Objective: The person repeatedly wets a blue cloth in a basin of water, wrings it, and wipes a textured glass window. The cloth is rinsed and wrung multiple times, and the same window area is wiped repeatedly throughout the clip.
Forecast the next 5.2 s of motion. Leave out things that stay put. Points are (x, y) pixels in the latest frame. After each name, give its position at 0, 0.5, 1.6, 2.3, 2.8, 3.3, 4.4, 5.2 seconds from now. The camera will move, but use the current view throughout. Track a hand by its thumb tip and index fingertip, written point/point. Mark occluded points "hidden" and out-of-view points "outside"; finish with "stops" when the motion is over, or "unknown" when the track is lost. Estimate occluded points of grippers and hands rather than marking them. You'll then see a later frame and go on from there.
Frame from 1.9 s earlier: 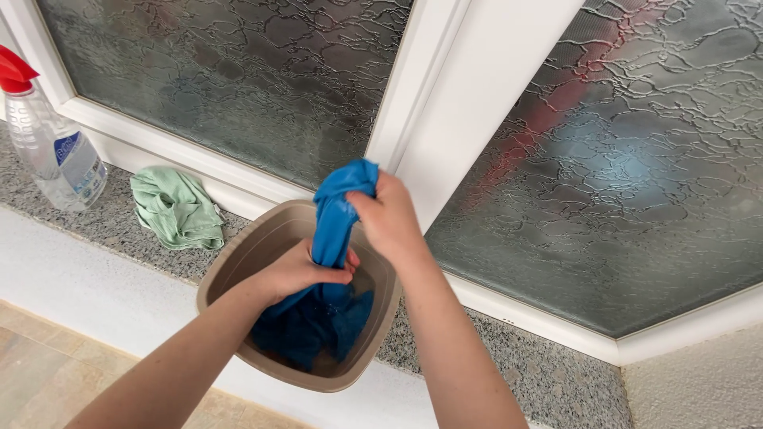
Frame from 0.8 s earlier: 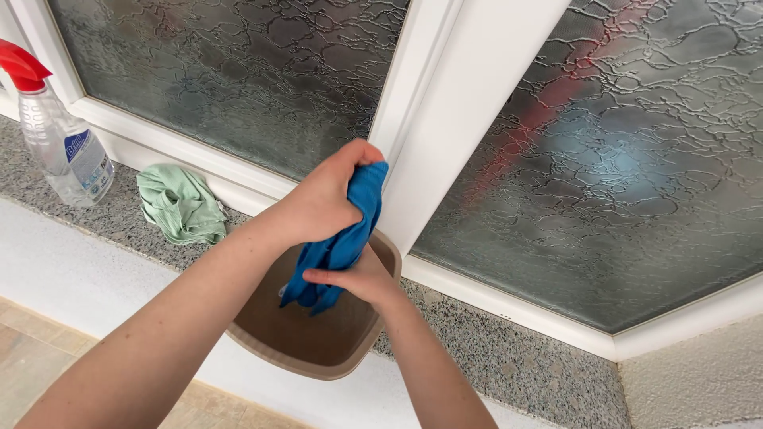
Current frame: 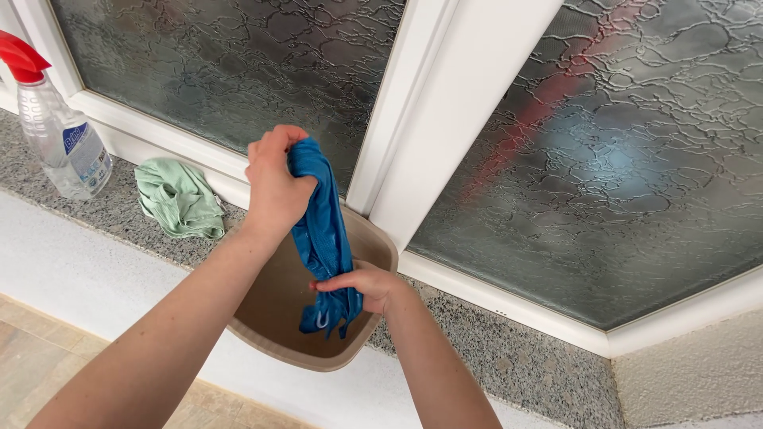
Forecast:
blue cloth: (323, 232) (308, 228) (326, 274) (309, 265) (313, 262) (335, 236) (306, 255) (325, 250)
left hand: (305, 174)/(308, 142) (263, 160)/(260, 145) (309, 258)/(330, 236) (302, 276)/(298, 274) (301, 285)/(305, 276) (298, 264)/(301, 195) (307, 291)/(305, 287) (316, 280)/(315, 280)
right hand: (315, 285)/(312, 267) (316, 263)/(310, 272) (308, 303)/(308, 292) (325, 264)/(324, 259) (330, 270)/(318, 237) (341, 232)/(345, 222) (310, 234)/(329, 245) (356, 210)/(342, 223)

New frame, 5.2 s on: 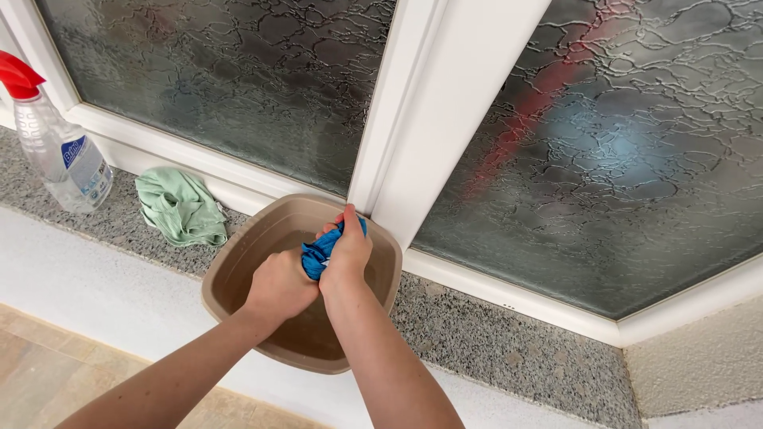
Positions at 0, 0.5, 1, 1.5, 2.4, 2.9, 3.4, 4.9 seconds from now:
blue cloth: (320, 250) (330, 250) (368, 223) (488, 244) (548, 284) (581, 313) (562, 365) (554, 360)
left hand: (312, 280)/(310, 281) (329, 281)/(314, 257) (345, 223)/(351, 193) (477, 228)/(474, 180) (566, 179)/(572, 186) (726, 191)/(716, 207) (597, 345)/(556, 259) (632, 281)/(637, 289)
right hand: (350, 208)/(337, 222) (362, 206)/(350, 220) (388, 232)/(407, 203) (520, 232)/(525, 211) (567, 301)/(585, 295) (604, 306)/(532, 311) (656, 334)/(641, 345) (597, 314)/(606, 288)

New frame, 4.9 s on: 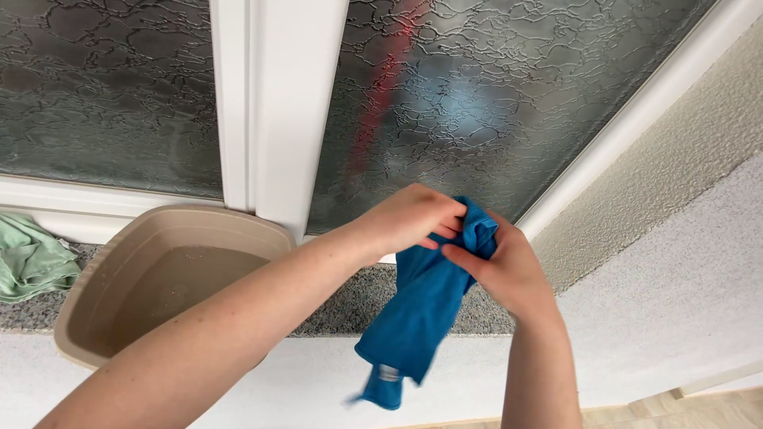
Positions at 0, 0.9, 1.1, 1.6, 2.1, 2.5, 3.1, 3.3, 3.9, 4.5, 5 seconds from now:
blue cloth: (423, 298) (393, 256) (410, 188) (429, 21) outside outside outside outside outside outside (641, 19)
left hand: (455, 212)/(467, 218) (403, 181)/(421, 176) (379, 139)/(392, 127) (362, 40)/outside outside outside outside outside outside outside (631, 32)/outside
right hand: (446, 248)/(452, 225) (405, 264)/(428, 283) (451, 214)/(457, 210) (454, 49)/outside outside outside outside outside outside outside (626, 38)/(688, 19)

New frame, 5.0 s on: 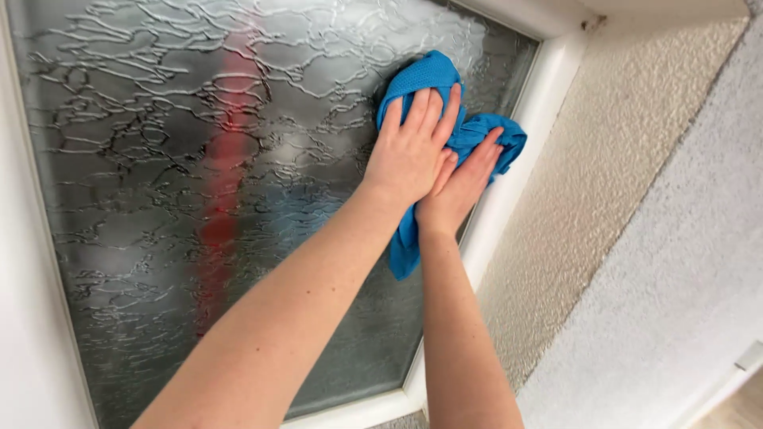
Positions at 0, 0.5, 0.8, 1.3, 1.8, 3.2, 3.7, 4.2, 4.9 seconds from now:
blue cloth: (459, 136) (406, 142) (331, 125) (211, 139) (193, 197) (386, 210) (403, 235) (373, 255) (210, 258)
left hand: (456, 148)/(463, 86) (399, 153)/(401, 91) (324, 130)/(317, 63) (216, 148)/(169, 83) (185, 212)/(142, 168) (385, 222)/(375, 184) (401, 246)/(400, 212) (370, 261)/(369, 229) (188, 273)/(177, 226)
right hand: (456, 153)/(500, 131) (399, 156)/(452, 153) (330, 136)/(391, 126) (223, 147)/(282, 117) (218, 208)/(235, 158) (392, 223)/(423, 193) (404, 248)/(435, 231) (369, 263)/(407, 257) (225, 264)/(282, 245)

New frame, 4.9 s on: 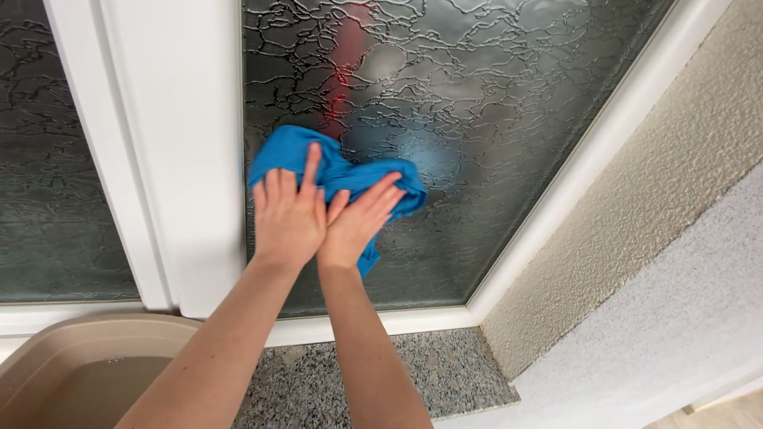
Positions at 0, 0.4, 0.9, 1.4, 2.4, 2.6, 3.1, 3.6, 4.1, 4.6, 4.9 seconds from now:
blue cloth: (337, 180) (305, 195) (316, 218) (349, 220) (465, 220) (477, 223) (465, 231) (404, 247) (333, 255) (317, 269) (341, 266)
left hand: (320, 192)/(315, 147) (291, 213)/(264, 177) (318, 238)/(288, 214) (346, 241)/(323, 216) (460, 236)/(465, 209) (473, 239)/(476, 215) (462, 247)/(470, 223) (401, 262)/(411, 239) (319, 270)/(328, 239) (305, 285)/(284, 266) (344, 283)/(316, 265)
right hand: (346, 186)/(398, 174) (310, 203)/(343, 169) (330, 224)/(326, 189) (365, 224)/(362, 192) (461, 229)/(486, 207) (469, 232)/(499, 215) (454, 242)/(486, 237) (399, 259)/(433, 257) (335, 264)/(378, 257) (322, 279)/(343, 252) (353, 277)/(365, 251)

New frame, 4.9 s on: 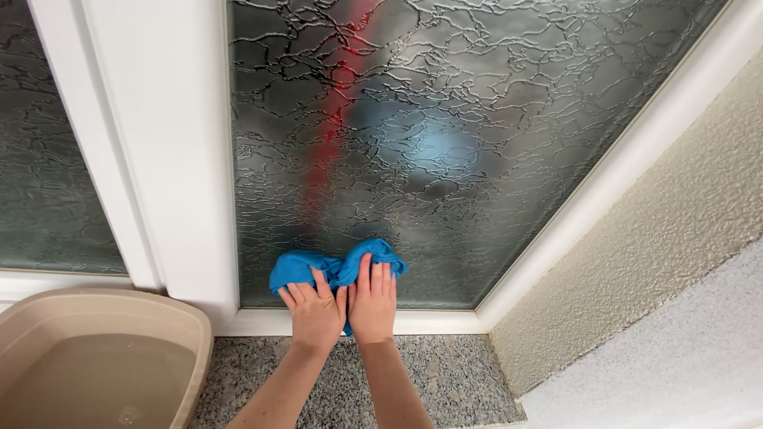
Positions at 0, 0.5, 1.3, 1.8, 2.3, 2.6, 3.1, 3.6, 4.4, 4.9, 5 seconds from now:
blue cloth: (340, 269) (395, 270) (463, 275) (463, 283) (459, 290) (434, 296) (369, 298) (292, 304) (193, 205) (153, 132) (137, 98)
left hand: (342, 288)/(313, 266) (395, 287)/(386, 259) (460, 299)/(465, 279) (453, 305)/(463, 292) (447, 312)/(458, 299) (418, 320)/(434, 301) (350, 325)/(368, 299) (285, 339)/(286, 301) (220, 231)/(169, 199) (182, 173)/(126, 125) (171, 145)/(108, 86)
right hand: (351, 282)/(366, 256) (398, 283)/(428, 262) (460, 292)/(494, 279) (456, 304)/(483, 294) (449, 313)/(471, 305) (425, 320)/(446, 311) (361, 323)/(385, 310) (293, 329)/(310, 301) (214, 228)/(205, 183) (171, 163)/(153, 98) (158, 129)/(133, 53)

